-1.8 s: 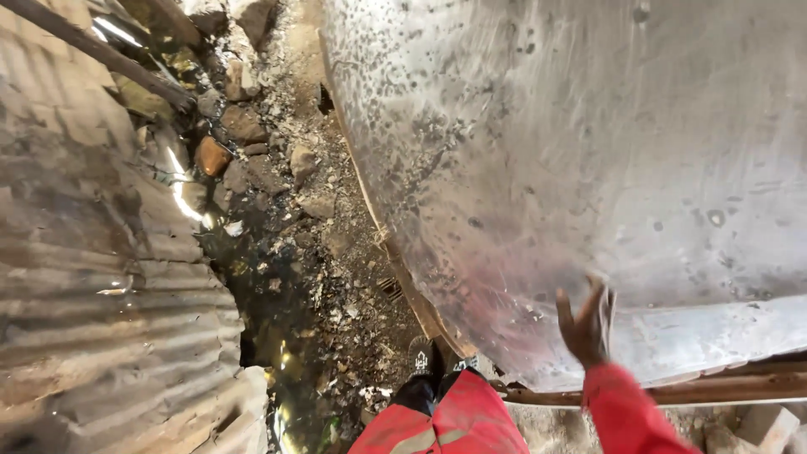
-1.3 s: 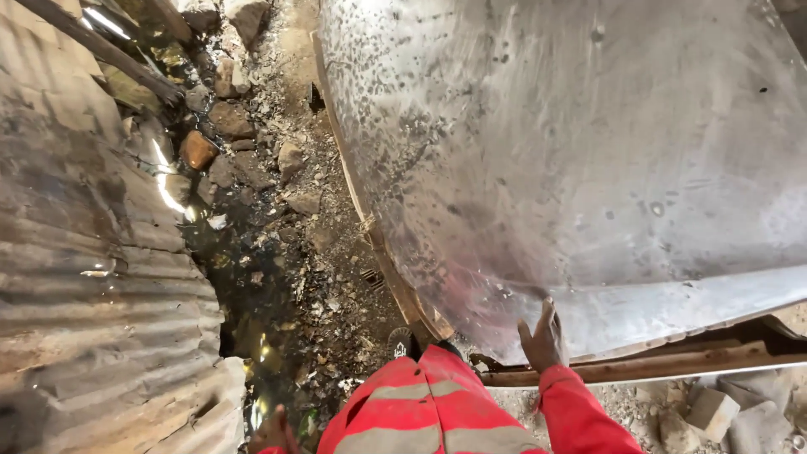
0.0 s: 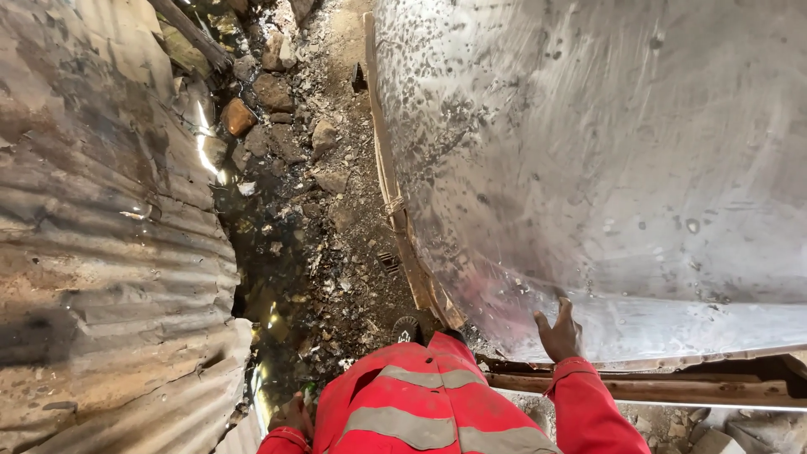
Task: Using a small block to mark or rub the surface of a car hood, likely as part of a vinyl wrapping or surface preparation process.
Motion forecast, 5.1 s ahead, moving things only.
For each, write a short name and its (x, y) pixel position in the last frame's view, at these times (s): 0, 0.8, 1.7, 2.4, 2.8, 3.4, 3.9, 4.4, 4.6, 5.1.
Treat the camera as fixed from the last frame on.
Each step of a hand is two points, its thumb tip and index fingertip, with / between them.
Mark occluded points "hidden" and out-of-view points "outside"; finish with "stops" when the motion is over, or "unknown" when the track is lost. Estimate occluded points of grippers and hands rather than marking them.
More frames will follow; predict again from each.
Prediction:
small tan rectangular block: hidden hidden hidden (293, 390) (387, 323) (467, 327) (501, 339) (531, 350) (544, 351) (546, 321)
left hand: (301, 391)/(288, 414) (308, 394)/(305, 411) (312, 393)/(306, 405) (309, 381)/(295, 386) (403, 327)/(405, 316) (490, 332)/(489, 326) (530, 362)/(520, 337) (559, 373)/(554, 349) (573, 374)/(567, 346) (569, 350)/(577, 322)
right hand: (538, 313)/(558, 299) (539, 311)/(558, 299) (539, 312)/(558, 300) (538, 313)/(558, 301) (502, 322)/(512, 300) (444, 398)/(494, 319) (471, 398)/(523, 330) (550, 343)/(536, 336) (557, 344)/(549, 334) (569, 318)/(562, 309)

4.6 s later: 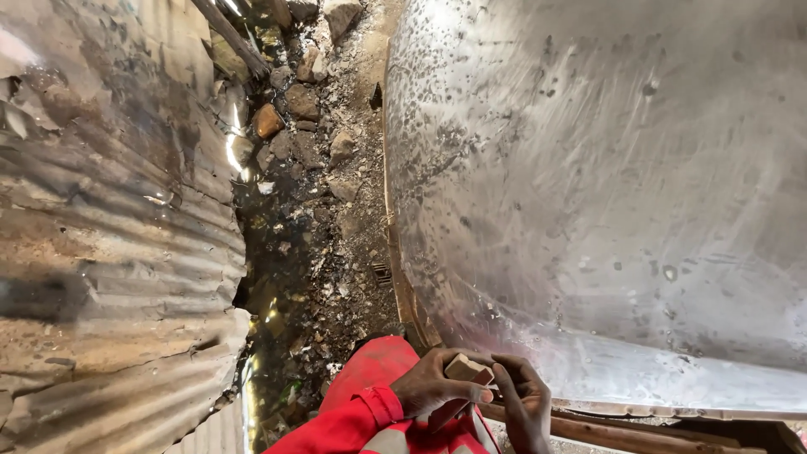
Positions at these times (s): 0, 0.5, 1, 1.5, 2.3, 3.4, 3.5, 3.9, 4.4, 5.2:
small tan rectangular block: (469, 371) (473, 342) (415, 258) (360, 274) (299, 291) (292, 322) (294, 321) (297, 326) stops
left hand: (488, 396)/(494, 370) (485, 371)/(505, 347) (425, 280)/(435, 260) (331, 285)/(325, 289) (318, 293)/(301, 301) (315, 322)/(295, 324) (313, 323)/(309, 331) (318, 326)/(299, 327) stops
right hand: (495, 368)/(491, 358) (508, 345)/(507, 336) (480, 318)/(481, 316) (506, 319)/(533, 324) stops

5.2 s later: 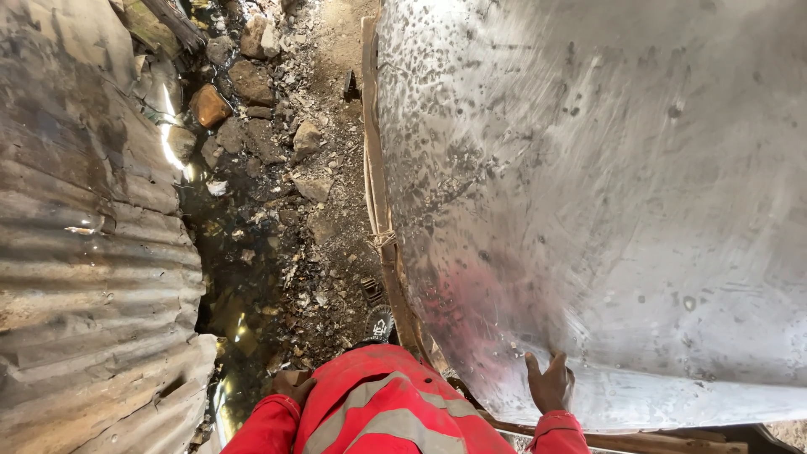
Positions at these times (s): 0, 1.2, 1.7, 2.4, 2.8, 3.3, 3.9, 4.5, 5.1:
left hand: (321, 375)/(289, 373) (320, 375)/(288, 373) (320, 376)/(307, 382) (321, 375)/(289, 372) (321, 375)/(288, 371) (321, 375)/(290, 373) stops

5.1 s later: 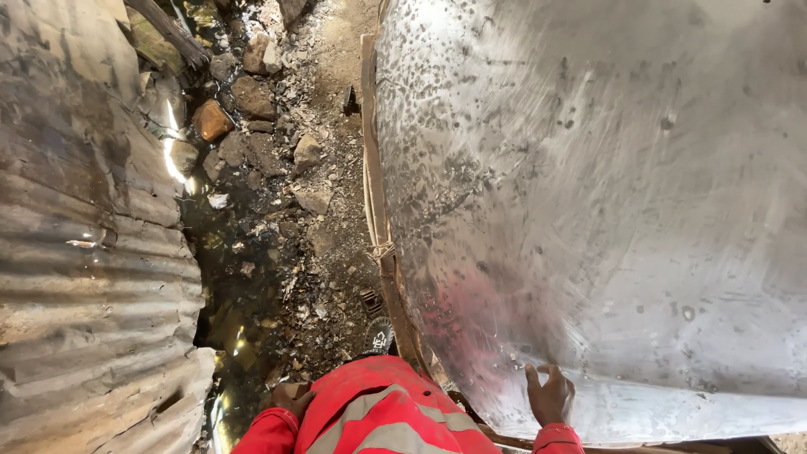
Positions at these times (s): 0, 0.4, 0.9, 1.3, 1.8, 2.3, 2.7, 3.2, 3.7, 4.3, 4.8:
left hand: (320, 388)/(294, 386) (322, 387)/(296, 384) (320, 388)/(309, 392) (321, 389)/(293, 387) (321, 388)/(296, 386) (322, 388)/(293, 385) (322, 388)/(295, 384) (323, 388)/(289, 385) (323, 388)/(292, 386) (320, 389)/(298, 388) (320, 389)/(291, 388)

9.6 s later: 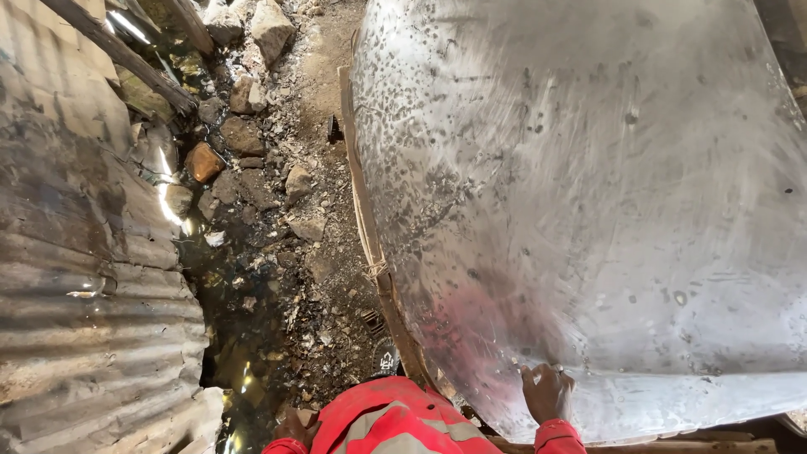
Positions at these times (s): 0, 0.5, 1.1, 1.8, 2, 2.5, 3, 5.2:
left hand: (323, 417)/(299, 413) (323, 416)/(290, 397) stops
right hand: (524, 368)/(531, 380) (522, 366)/(540, 355) (524, 366)/(541, 350) (522, 366)/(542, 351) (522, 366)/(540, 350) (521, 366)/(543, 350) (521, 366)/(542, 353) (520, 363)/(534, 368)

